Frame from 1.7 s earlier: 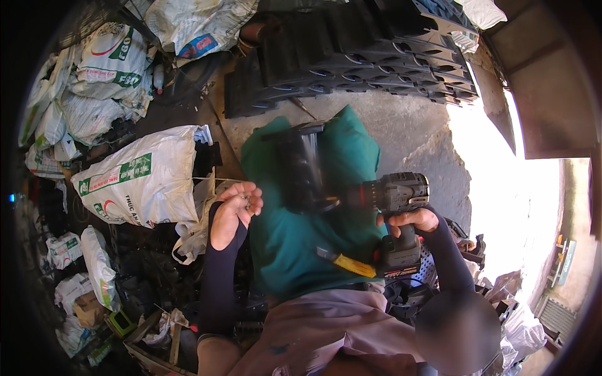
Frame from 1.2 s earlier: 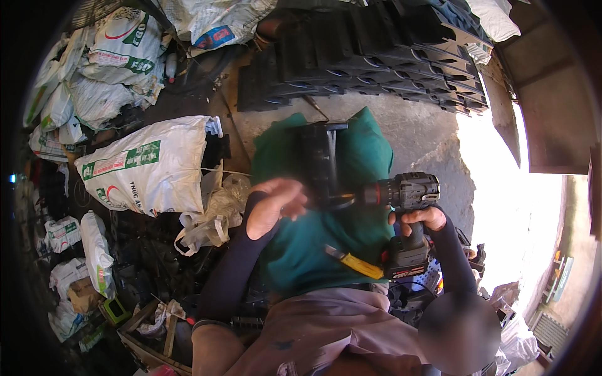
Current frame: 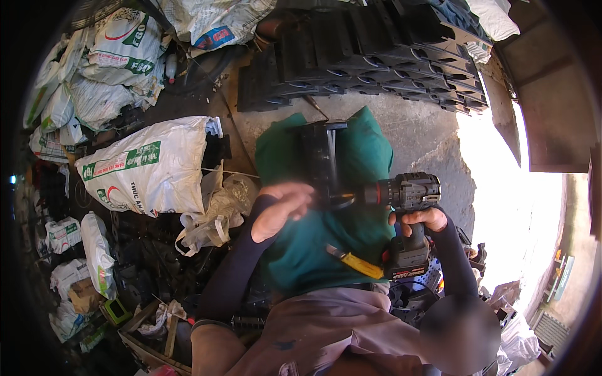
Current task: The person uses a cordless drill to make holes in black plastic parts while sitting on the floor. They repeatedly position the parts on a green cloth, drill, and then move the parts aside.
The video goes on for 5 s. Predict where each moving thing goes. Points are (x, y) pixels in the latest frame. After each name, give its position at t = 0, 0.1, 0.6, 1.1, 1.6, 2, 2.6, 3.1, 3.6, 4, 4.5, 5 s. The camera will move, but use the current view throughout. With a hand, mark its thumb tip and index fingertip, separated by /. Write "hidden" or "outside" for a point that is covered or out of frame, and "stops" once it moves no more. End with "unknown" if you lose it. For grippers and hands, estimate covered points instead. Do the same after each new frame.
cordless drill: (410, 201) (409, 200) (409, 201) (410, 201) (409, 202) (411, 204) (411, 203) (412, 205) (412, 205) (426, 198) (420, 167) (420, 167)
black plastic part: (320, 164) (319, 163) (319, 164) (320, 163) (319, 164) (318, 163) (315, 163) (308, 158) (313, 156) (318, 158) (317, 155) (314, 151)
black drill battery pack with red button: (406, 262) (405, 262) (405, 262) (404, 263) (404, 263) (403, 263) (403, 261) (400, 260) (400, 259) (411, 258) (403, 236) (402, 235)
left hand: (303, 196)/(310, 191) (304, 195)/(312, 190) (313, 197)/(310, 197) (316, 198)/(313, 199) (315, 198)/(316, 198) (314, 196)/(314, 196) (315, 195)/(313, 195) (291, 154)/(297, 151) (298, 154)/(307, 159) (269, 162)/(271, 146) (283, 165)/(288, 147) (287, 159)/(292, 149)
right hand: (405, 219)/(392, 206) (404, 218)/(392, 203) (404, 218)/(391, 206) (404, 219)/(392, 207) (403, 221)/(392, 207) (403, 223)/(391, 211) (402, 224)/(391, 208) (401, 229)/(389, 204) (403, 227)/(392, 207) (424, 217)/(410, 194) (417, 190)/(401, 165) (418, 187)/(403, 162)

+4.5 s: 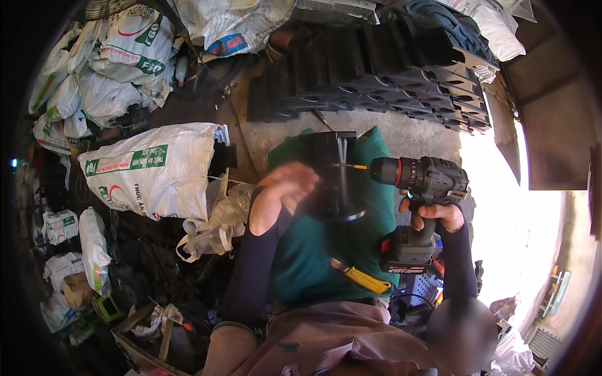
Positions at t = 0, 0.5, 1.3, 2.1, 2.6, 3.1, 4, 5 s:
cordless drill: (426, 190) (426, 189) (427, 186) (427, 185) (426, 180) (424, 178) (422, 194) (420, 195)
left hand: (295, 183)/(301, 165) (300, 178)/(305, 167) (322, 172)/(320, 168) (325, 181)/(324, 167) (317, 170)/(320, 163) (318, 170)/(319, 159) (293, 116)/(316, 143) (288, 113)/(311, 141)
right hand: (423, 212)/(407, 187) (424, 209)/(410, 184) (427, 207)/(412, 179) (426, 205)/(412, 182) (425, 198)/(412, 174) (423, 199)/(408, 175) (414, 217)/(405, 195) (409, 220)/(400, 202)

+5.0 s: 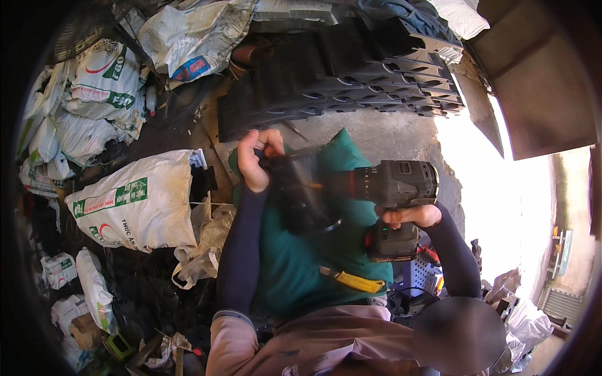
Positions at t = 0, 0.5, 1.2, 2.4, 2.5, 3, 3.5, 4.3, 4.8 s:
cordless drill: (395, 191) (393, 189) (444, 171) (409, 187) (407, 192) (484, 181) (502, 192) (406, 220) (408, 223)
black plastic part: (303, 193) (304, 192) (306, 184) (317, 192) (323, 196) (342, 190) stops
black drill battery pack with red button: (392, 244) (389, 248) (410, 241) hidden hidden (407, 210) (415, 228) hidden hidden
left hand: (249, 133)/(276, 156) (250, 132)/(277, 155) (253, 184)/(258, 181) (310, 219)/(276, 204) (303, 222)/(277, 211) (357, 196)/(364, 191) (384, 199)/(397, 190) (388, 193)/(393, 197) (388, 200)/(398, 196)
right hand: (387, 218)/(375, 202) (386, 219)/(372, 198) (436, 192)/(423, 161) (401, 199)/(398, 176) (395, 203)/(397, 179) (465, 195)/(465, 157) (494, 215)/(490, 166) (390, 224)/(396, 212) (397, 217)/(407, 210)

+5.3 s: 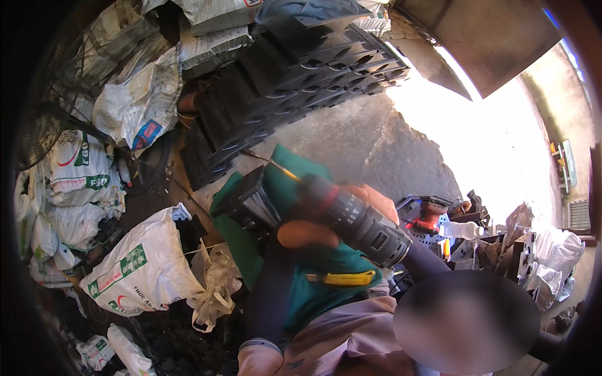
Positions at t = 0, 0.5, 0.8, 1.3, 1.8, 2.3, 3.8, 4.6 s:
cordless drill: (360, 224) (368, 232) (367, 229) (364, 242) (365, 258) (364, 243) (366, 251) (370, 183)
left hand: (336, 247)/(379, 205) (345, 257)/(356, 211) (350, 253)/(353, 205) (332, 226)/(332, 222) (335, 265)/(328, 241) (334, 253)/(329, 227) (337, 265)/(332, 240) (278, 222)/(241, 218)
right hand: (346, 206)/(356, 196) (349, 234)/(349, 215) (351, 234)/(349, 214) (361, 250)/(351, 218) (370, 252)/(351, 230) (365, 245)/(355, 227) (371, 249)/(357, 237) (359, 212)/(353, 196)

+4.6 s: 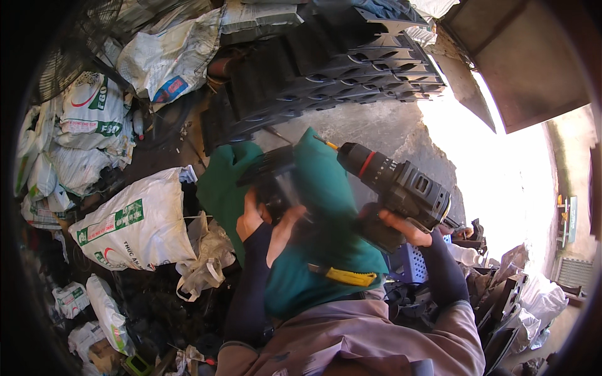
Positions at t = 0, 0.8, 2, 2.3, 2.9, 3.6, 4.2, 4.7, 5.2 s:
cordless drill: (400, 188) (460, 155) (362, 279) (348, 266) (404, 239) (337, 210) (344, 205) (337, 211) (327, 215)
black plastic part: (275, 188) (278, 201) stops
black drill battery pack with red button: (378, 230) (378, 226) (316, 312) (326, 308) (285, 286) (243, 266) (283, 270) (278, 281) (284, 279)
left hand: (298, 206)/(258, 193) (321, 236)/(335, 250) (312, 300)/(319, 287) (319, 305)/(318, 289) (252, 286)/(266, 276) (217, 249)/(237, 239) (249, 252)/(268, 250) (247, 248)/(269, 243) (259, 256)/(274, 240)
right hand: (383, 214)/(380, 196) (456, 176)/(438, 147) (345, 293)/(326, 265) (328, 280)/(314, 250) (387, 266)/(368, 220) (315, 260)/(284, 192) (322, 261)/(293, 188) (316, 262)/(290, 197) (310, 269)/(289, 232)

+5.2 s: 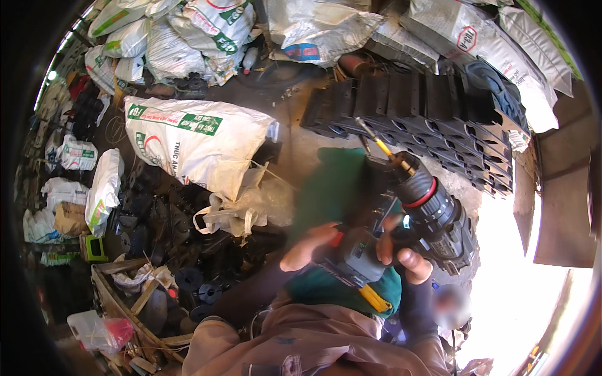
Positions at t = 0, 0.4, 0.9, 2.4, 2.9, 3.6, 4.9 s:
cordless drill: (433, 224) (422, 217) (419, 218) (394, 228) (393, 233) (387, 212) (393, 213)
black drill battery pack with red button: (346, 260) (341, 263) (343, 262) (342, 270) (342, 271) (342, 279) (354, 268)
left hand: (327, 231)/(343, 226) (322, 237)/(337, 237) (320, 228)/(331, 225) (350, 208)/(368, 171) (348, 211)/(363, 177) (345, 185)/(352, 165) (353, 194)/(364, 182)
right hand: (400, 257)/(389, 222) (395, 251)/(386, 234) (392, 252)/(381, 237) (364, 259)/(366, 232) (360, 263)/(357, 236) (374, 244)/(361, 222) (374, 242)/(367, 226)

